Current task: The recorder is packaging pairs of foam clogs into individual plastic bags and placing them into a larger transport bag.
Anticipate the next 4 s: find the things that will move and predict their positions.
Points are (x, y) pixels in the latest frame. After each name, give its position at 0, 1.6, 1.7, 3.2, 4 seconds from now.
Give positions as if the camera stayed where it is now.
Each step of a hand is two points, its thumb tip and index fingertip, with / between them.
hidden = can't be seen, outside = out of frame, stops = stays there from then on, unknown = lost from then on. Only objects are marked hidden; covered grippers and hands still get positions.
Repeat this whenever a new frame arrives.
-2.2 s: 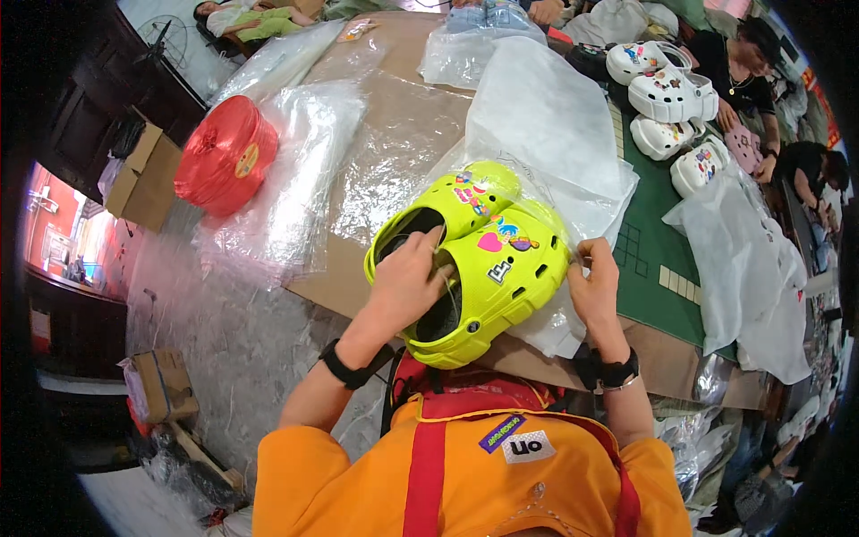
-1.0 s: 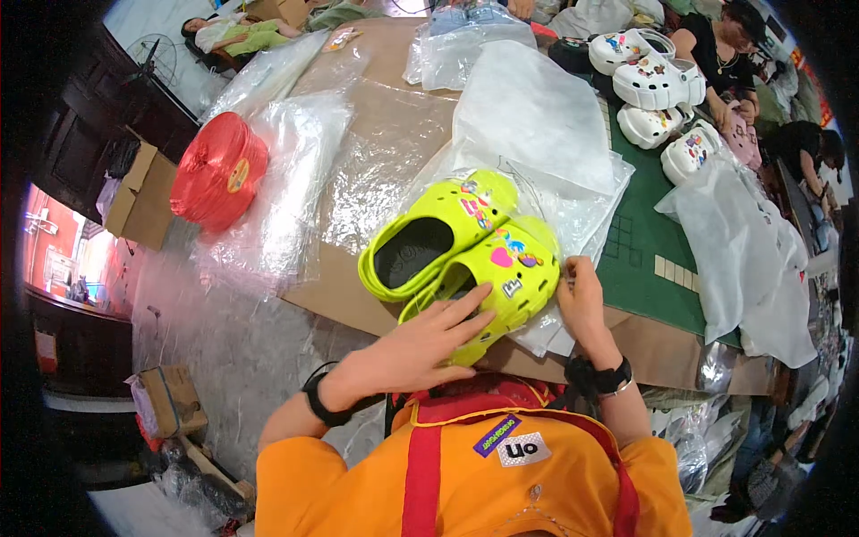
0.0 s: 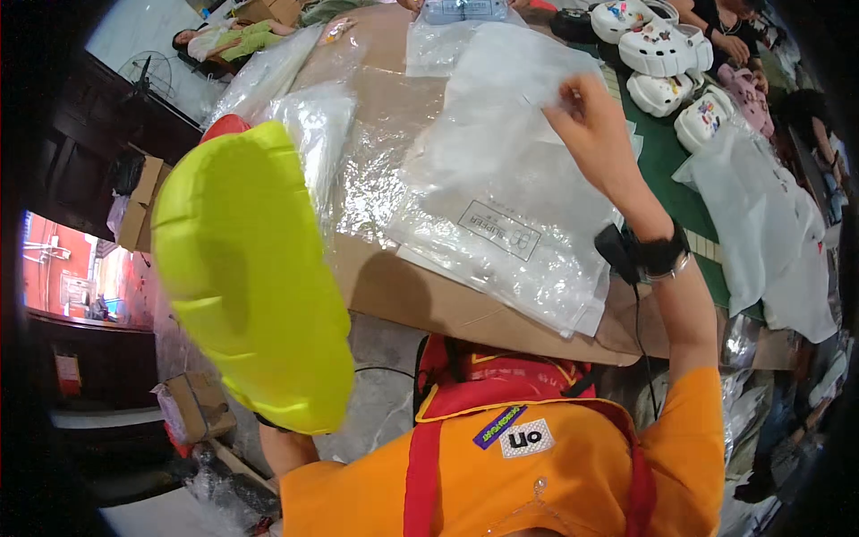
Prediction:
pair of lime green clogs: hidden (371, 186) (361, 173) (374, 272) (336, 258)
frosted plastic slipper bag: (517, 94) (517, 94) (517, 94) (543, 235) (494, 156)
frosted plastic slipper bag: (510, 87) (367, 98) stops
right hand: (555, 112)/(562, 97) (535, 287)/(524, 262) (535, 300)/(527, 267) (612, 158)/(620, 152) (532, 232)/(509, 223)

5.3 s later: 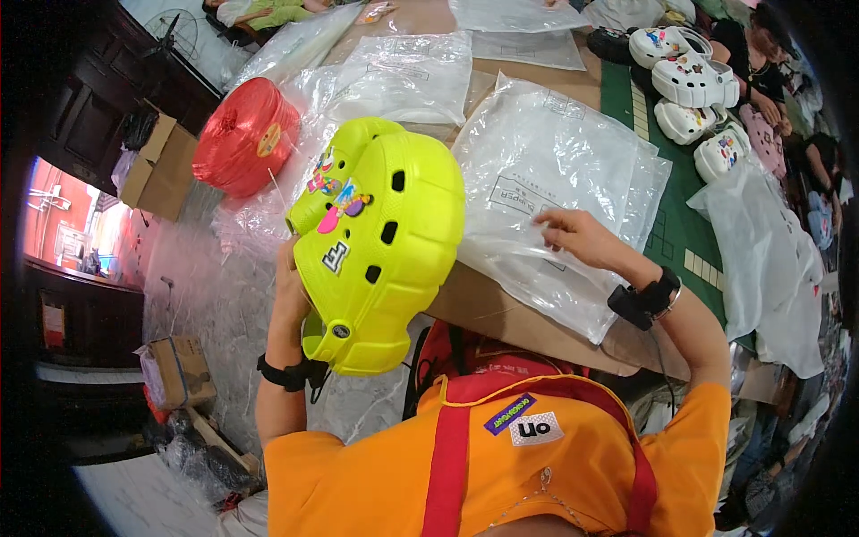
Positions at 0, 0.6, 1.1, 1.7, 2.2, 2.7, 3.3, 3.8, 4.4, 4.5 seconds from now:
pair of lime green clogs: (376, 242) (482, 274) (466, 251) (466, 248) (477, 229) (488, 228) (506, 246) (538, 296) (537, 287) (538, 285)
frosted plastic slipper bag: (550, 175) (570, 145) (570, 145) (570, 145) (570, 145) (570, 145) (554, 144) (566, 174) stops
left hand: (323, 243)/(332, 230) (442, 261)/(461, 237) (436, 241)/(446, 216) (448, 248)/(447, 229) (461, 222)/(451, 213) (402, 178)/(406, 161) (436, 178)/(436, 181) (457, 244)/(452, 249) (452, 259)/(451, 255) (447, 269)/(447, 264)
right hand: (546, 233)/(543, 234) (577, 212)/(558, 175) (574, 228)/(553, 164) (565, 247)/(537, 199) (556, 257)/(534, 211) (571, 274)/(575, 225) (571, 258)/(590, 235) (620, 297)/(607, 285) (621, 299)/(624, 269) (625, 293)/(628, 271)

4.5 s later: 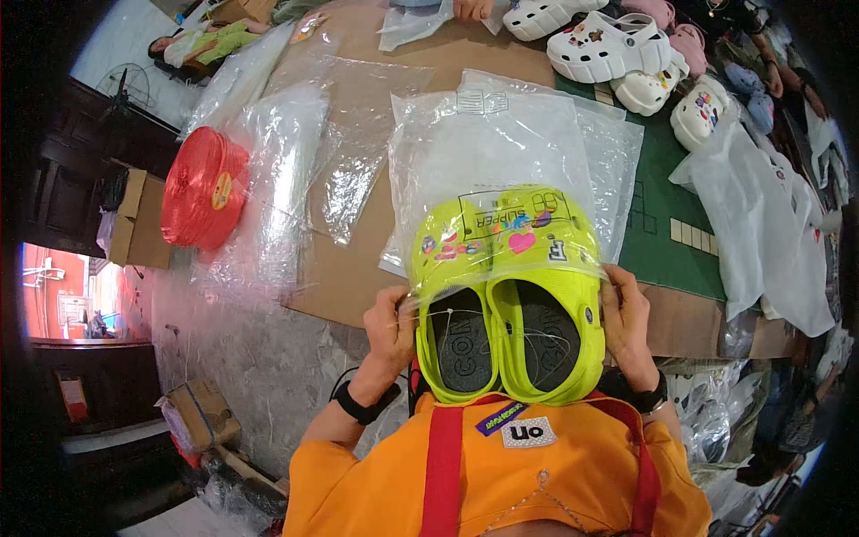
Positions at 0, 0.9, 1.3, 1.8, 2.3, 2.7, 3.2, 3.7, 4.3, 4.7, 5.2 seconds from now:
pair of lime green clogs: (507, 295) (522, 297) (514, 141) (511, 126) (512, 165) (512, 165) (512, 165) (512, 165) (513, 155) (522, 131) (796, 307)
frosted plastic slipper bag: (497, 188) (503, 233) (511, 123) (494, 160) (499, 219) (504, 220) (509, 220) (506, 210) (527, 193) (524, 167) (805, 343)
left hand: (409, 298)/(407, 293) (401, 299)/(399, 280) (261, 31)/outside (357, 140)/(364, 134) (402, 253)/(405, 240) (552, 313)/(566, 304) (571, 310)/(571, 308) (454, 268)/(458, 262) (428, 156)/(426, 161) (403, 151)/(400, 129) (723, 360)/(759, 191)
right hand: (605, 287)/(604, 263) (642, 273)/(636, 274) (725, 27)/(708, 23) (640, 193)/(640, 182) (605, 287)/(606, 268) (590, 289)/(592, 271) (592, 294)/(602, 276) (608, 288)/(620, 275) (539, 191)/(537, 188) (538, 191)/(538, 165) (736, 363)/(736, 321)

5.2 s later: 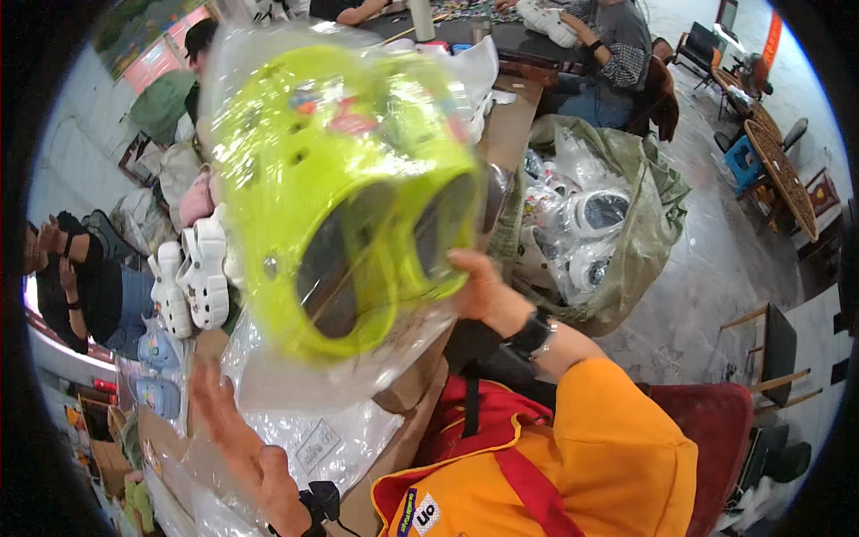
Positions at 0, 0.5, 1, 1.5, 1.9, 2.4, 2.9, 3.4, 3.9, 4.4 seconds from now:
pair of lime green clogs: (349, 201) (561, 145) (566, 161) (560, 163) stops
frosted plastic slipper bag: (346, 222) (555, 147) (563, 159) (556, 161) stops
frosted plastic slipper bag: (382, 138) (382, 138) (382, 138) (382, 138) (382, 138) (362, 137) (261, 324) (294, 405) (305, 405) (305, 405)
left hand: (263, 457)/(183, 376) (352, 438)/(339, 402) (373, 442)/(362, 413) (365, 446)/(354, 422) (388, 456)/(359, 431) (383, 438)/(347, 413) (215, 418)/(196, 409) (309, 495)/(301, 477) (353, 521)/(333, 514) (363, 523)/(346, 524)
right hand: (447, 255)/(412, 244) (572, 174)/(584, 154) (562, 187)/(561, 166) (536, 166)/(530, 152) (352, 257)/(333, 232) (346, 198)/(332, 170) (340, 390)/(326, 404) (356, 383)/(340, 385) (214, 284)/(196, 269) (176, 304)/(155, 278)

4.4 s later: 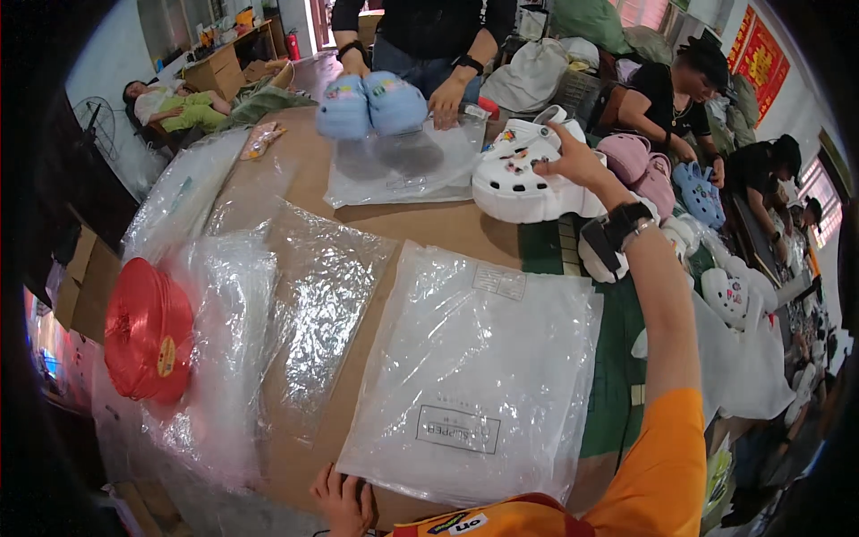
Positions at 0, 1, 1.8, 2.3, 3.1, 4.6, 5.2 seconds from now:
pair of white clogs with charms: (534, 172) (514, 190) (518, 161) (440, 272) (301, 424) (266, 388) (453, 504)
frosted plastic slipper bag: (472, 376) (472, 376) (472, 376) (472, 376) (472, 376) (488, 396) (461, 396)
left hand: (365, 488)/(354, 475) (369, 491)/(358, 477) (369, 489)/(359, 475) (369, 490)/(358, 473) (260, 444)/(245, 421) (238, 415)/(241, 396) (371, 491)/(384, 474)
right hand: (538, 170)/(548, 123) (531, 150)/(541, 141) (546, 148)/(538, 137) (481, 243)/(469, 232) (415, 493)/(389, 475) (582, 445)/(577, 433) (563, 443)/(570, 415)

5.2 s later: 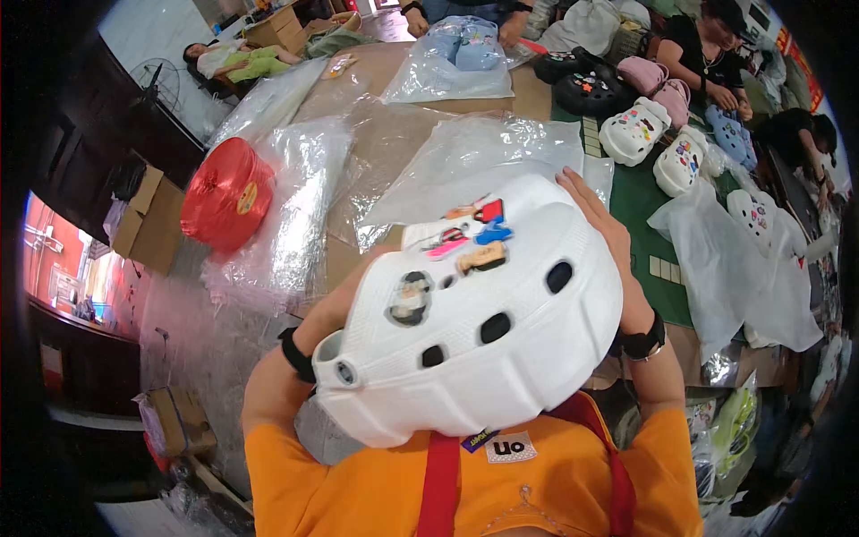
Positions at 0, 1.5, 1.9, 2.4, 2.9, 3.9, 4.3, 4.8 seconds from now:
pair of white clogs with charms: (470, 309) (476, 259) (471, 261) (496, 222) (494, 176) (506, 193) stops
frosted plastic slipper bag: (476, 158) (524, 205) (519, 205) (500, 212) (511, 117) (504, 235) (497, 230) (497, 226)
left hand: (398, 274)/(413, 265) (466, 279)/(456, 257) (403, 243)/(405, 229) (388, 186)/(397, 171) (358, 43)/(377, 35) (427, 295)/(431, 280) (527, 322)/(559, 306) (522, 301)/(540, 281)
right hand: (566, 232)/(561, 181) (549, 317)/(543, 283) (531, 327)/(543, 292) (595, 235)/(595, 235) (670, 67)/(664, 68) (578, 322)/(576, 312) (582, 323)/(583, 308) (583, 311)/(587, 294)

